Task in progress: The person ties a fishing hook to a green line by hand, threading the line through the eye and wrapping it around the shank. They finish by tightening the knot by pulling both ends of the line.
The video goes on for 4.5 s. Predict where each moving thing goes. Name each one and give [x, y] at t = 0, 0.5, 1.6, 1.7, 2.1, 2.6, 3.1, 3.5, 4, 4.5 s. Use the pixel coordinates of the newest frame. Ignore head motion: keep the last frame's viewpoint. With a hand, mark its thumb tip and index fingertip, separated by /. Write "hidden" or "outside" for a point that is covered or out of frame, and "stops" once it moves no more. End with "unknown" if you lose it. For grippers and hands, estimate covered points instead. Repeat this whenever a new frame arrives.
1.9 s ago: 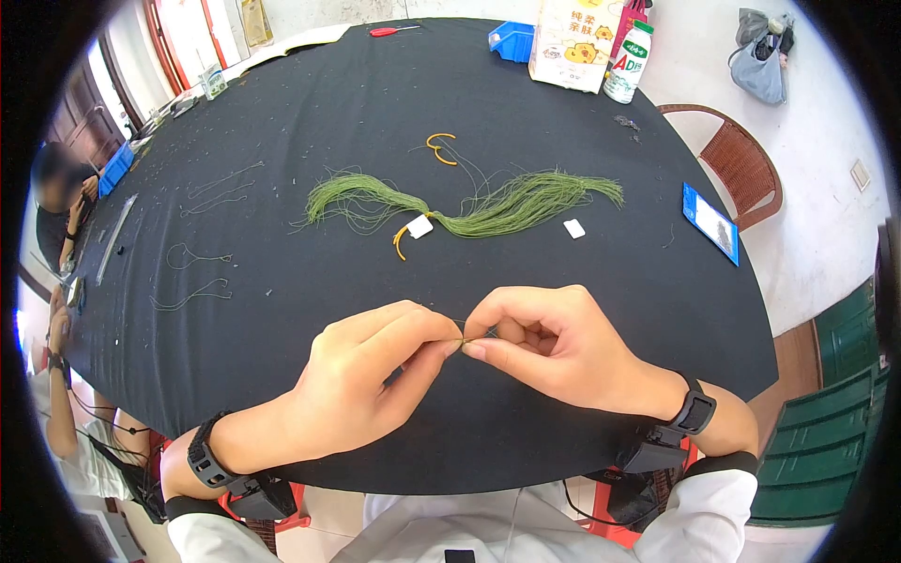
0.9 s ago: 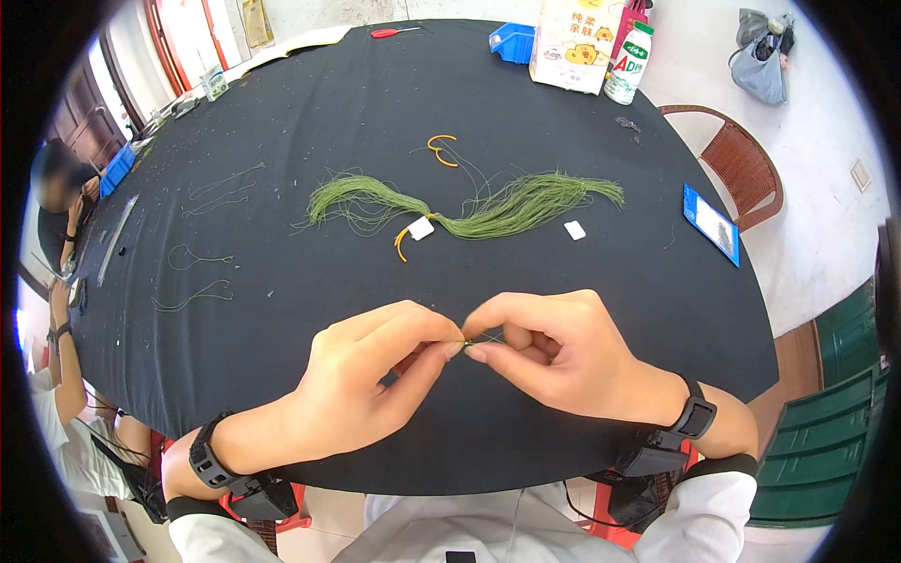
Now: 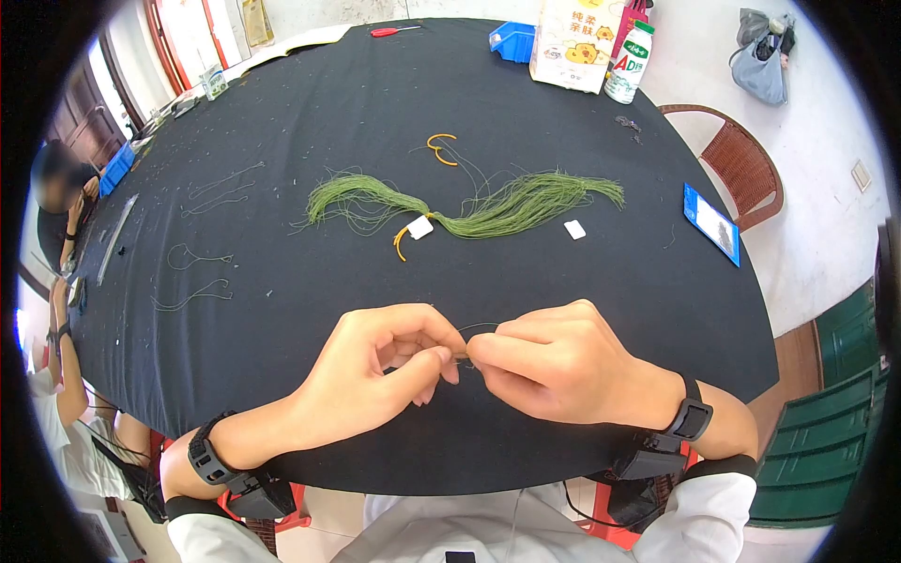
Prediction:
left hand: [448, 357]/[460, 354] [457, 358]/[460, 360] [447, 345]/[452, 343] stops
right hand: [491, 359]/[488, 357] [493, 360]/[486, 356] [485, 338]/[482, 336] [485, 338]/[483, 332] [490, 333]/[491, 328] [490, 335]/[491, 332] [490, 335]/[499, 338] [489, 337]/[501, 344] [485, 348]/[480, 341] [477, 352]/[471, 347]

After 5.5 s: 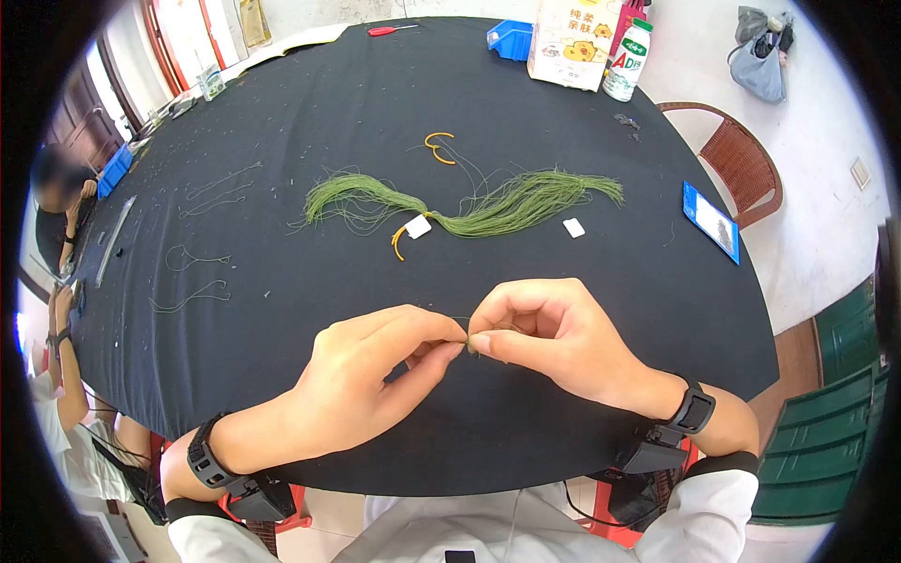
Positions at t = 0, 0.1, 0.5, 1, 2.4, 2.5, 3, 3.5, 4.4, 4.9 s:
small metal fishing hook: [467, 343] [468, 345] [465, 345] [461, 338] [457, 334] [456, 334] [457, 331] [459, 335] [461, 335] [477, 368]
single green fishing line: [469, 346] [469, 348] [468, 347] [464, 339] [459, 341] [456, 342] [451, 352] [449, 355] [454, 352] [474, 328]
left hand: [447, 355]/[452, 336] [447, 355]/[457, 341] [441, 353]/[451, 340] [439, 346]/[445, 334] [438, 331]/[451, 331] [437, 332]/[446, 330] [434, 337]/[438, 327] [437, 340]/[441, 331] [435, 343]/[444, 328] [444, 372]/[460, 356]

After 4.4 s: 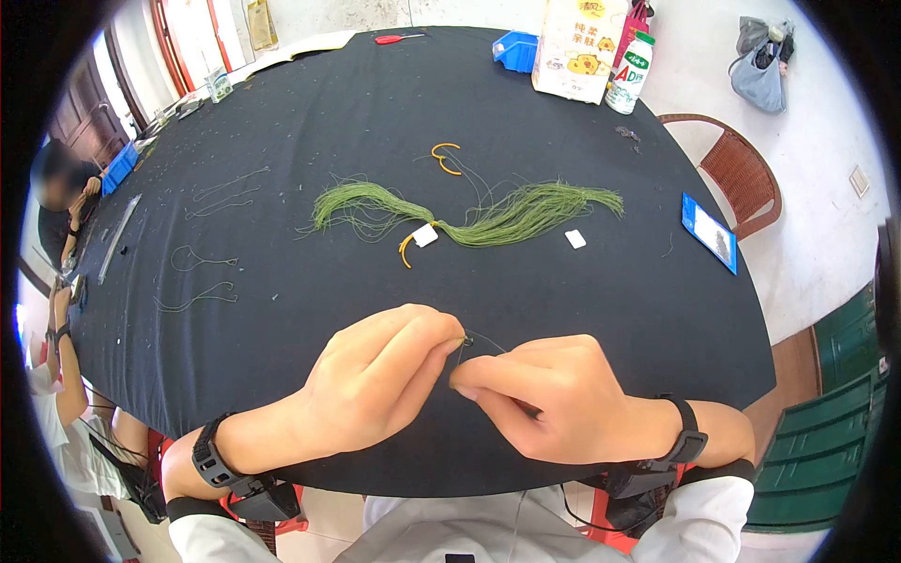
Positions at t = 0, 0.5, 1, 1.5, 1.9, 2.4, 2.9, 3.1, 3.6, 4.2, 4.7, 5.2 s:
small metal fishing hook: [467, 339] [482, 371] [483, 370] [484, 377] [482, 371] [472, 351] [480, 375] [476, 363] [477, 368] [473, 372] [471, 353] [482, 385]
single green fishing line: [460, 356] [480, 333] [482, 337] [484, 333] [486, 329] [488, 330] [484, 333] [490, 333] [486, 334] [470, 375] [465, 370] [486, 348]
left hand: [442, 347]/[452, 333] [450, 375]/[466, 359] [455, 370]/[469, 362] [446, 372]/[470, 368] [446, 378]/[461, 366] [443, 358]/[453, 345] [447, 379]/[466, 367] [445, 368]/[460, 353] [442, 371]/[457, 358] [442, 369]/[457, 357] [432, 355]/[451, 348] [446, 376]/[463, 371]
right hand: [478, 394]/[477, 385] [498, 331]/[499, 315] [499, 327]/[496, 316] [502, 329]/[501, 313] [503, 327]/[501, 312] [507, 332]/[504, 322] [500, 333]/[501, 321] [504, 329]/[502, 315] [501, 323]/[500, 315] [466, 390]/[444, 388] [475, 416]/[464, 397] [509, 351]/[502, 323]

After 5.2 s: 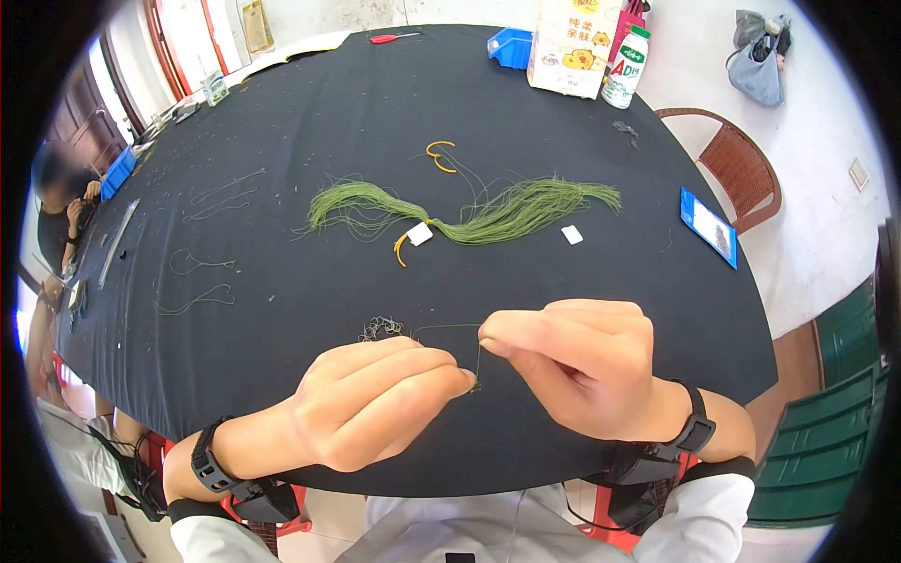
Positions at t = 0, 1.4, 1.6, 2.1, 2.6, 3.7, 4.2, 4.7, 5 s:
small metal fishing hook: [476, 384] [471, 369] [469, 364] [462, 351] [476, 378] [453, 341] [456, 341] [460, 347] [460, 348]
left hand: [439, 375]/[455, 370] [439, 370]/[455, 365] [437, 366]/[453, 356] [435, 353]/[439, 342] [445, 377]/[458, 368] [431, 344]/[433, 336] [427, 349]/[439, 337] [433, 356]/[441, 343] [434, 351]/[444, 345]
right hand: [503, 349]/[494, 321] [506, 349]/[501, 332] [506, 360]/[501, 343] [483, 374]/[475, 370] [495, 343]/[488, 333] [480, 382]/[486, 373] [492, 355]/[487, 348] [480, 372]/[485, 369] [476, 380]/[483, 370]

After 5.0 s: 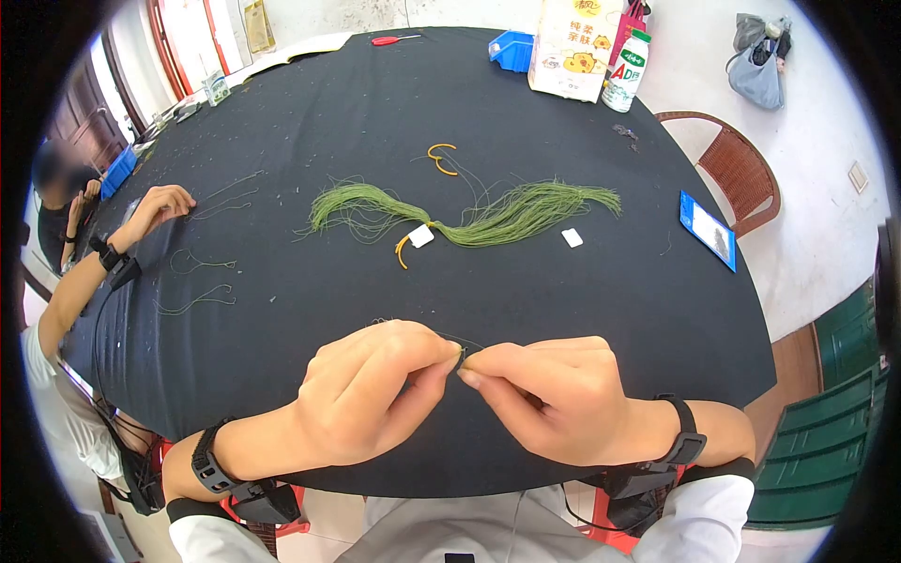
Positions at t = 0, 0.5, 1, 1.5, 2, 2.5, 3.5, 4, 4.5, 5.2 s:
small metal fishing hook: [462, 349] [471, 360] [474, 365] [459, 342] [463, 348] [464, 342] [461, 340] [459, 338] [455, 335] [460, 348]
single green fishing line: [465, 352] [476, 334] [472, 334] [461, 352] [467, 349] [470, 343] [470, 334] [465, 340] [458, 352] [463, 353]
left hand: [435, 352]/[446, 346] [438, 365]/[454, 355] [446, 369]/[454, 360] [435, 351]/[441, 337] [440, 353]/[451, 345] [444, 342]/[452, 340] [444, 344]/[448, 343] [439, 345]/[449, 340] [434, 336]/[441, 329] [431, 356]/[441, 343]
right hand: [477, 381]/[484, 371] [493, 377]/[488, 364] [495, 350]/[496, 337] [482, 364]/[473, 358] [485, 351]/[478, 352] [488, 347]/[486, 342] [496, 331]/[490, 327] [485, 347]/[482, 345] [473, 370]/[472, 364] [475, 363]/[476, 348]

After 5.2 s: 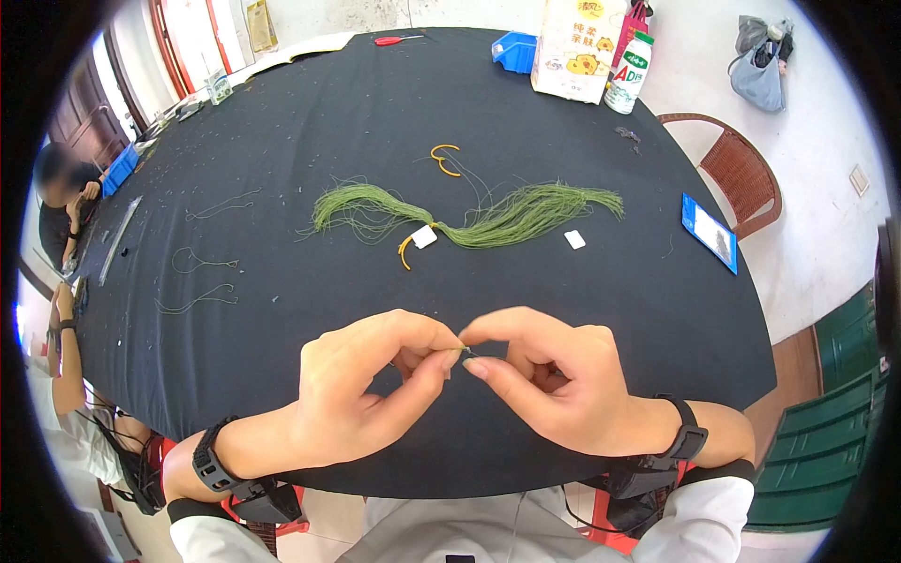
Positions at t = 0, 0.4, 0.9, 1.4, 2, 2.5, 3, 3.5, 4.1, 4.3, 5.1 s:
small metal fishing hook: [465, 349] [464, 347] [458, 336] [447, 318] [467, 339] [472, 346] [469, 347] [467, 349] [467, 350] [468, 350] [473, 359]
single green fishing line: [467, 355] [471, 348] [467, 345] [474, 317] [474, 335] [474, 345] [470, 348] [473, 347] [477, 348] [471, 351] [476, 363]
left hand: [435, 357]/[445, 345] [436, 356]/[446, 344] [433, 345]/[442, 329] [428, 325]/[435, 318] [448, 351]/[452, 337] [454, 357]/[458, 347] unknown
right hand: [479, 364]/[480, 349] [489, 357]/[486, 345] [491, 351]/[484, 340] [512, 323]/[501, 321] [507, 347]/[497, 337] [514, 353]/[488, 333] [507, 367]/[494, 342] [508, 367]/[497, 346] [495, 361]/[492, 350] [476, 373]/[477, 357] [487, 360]/[482, 364]

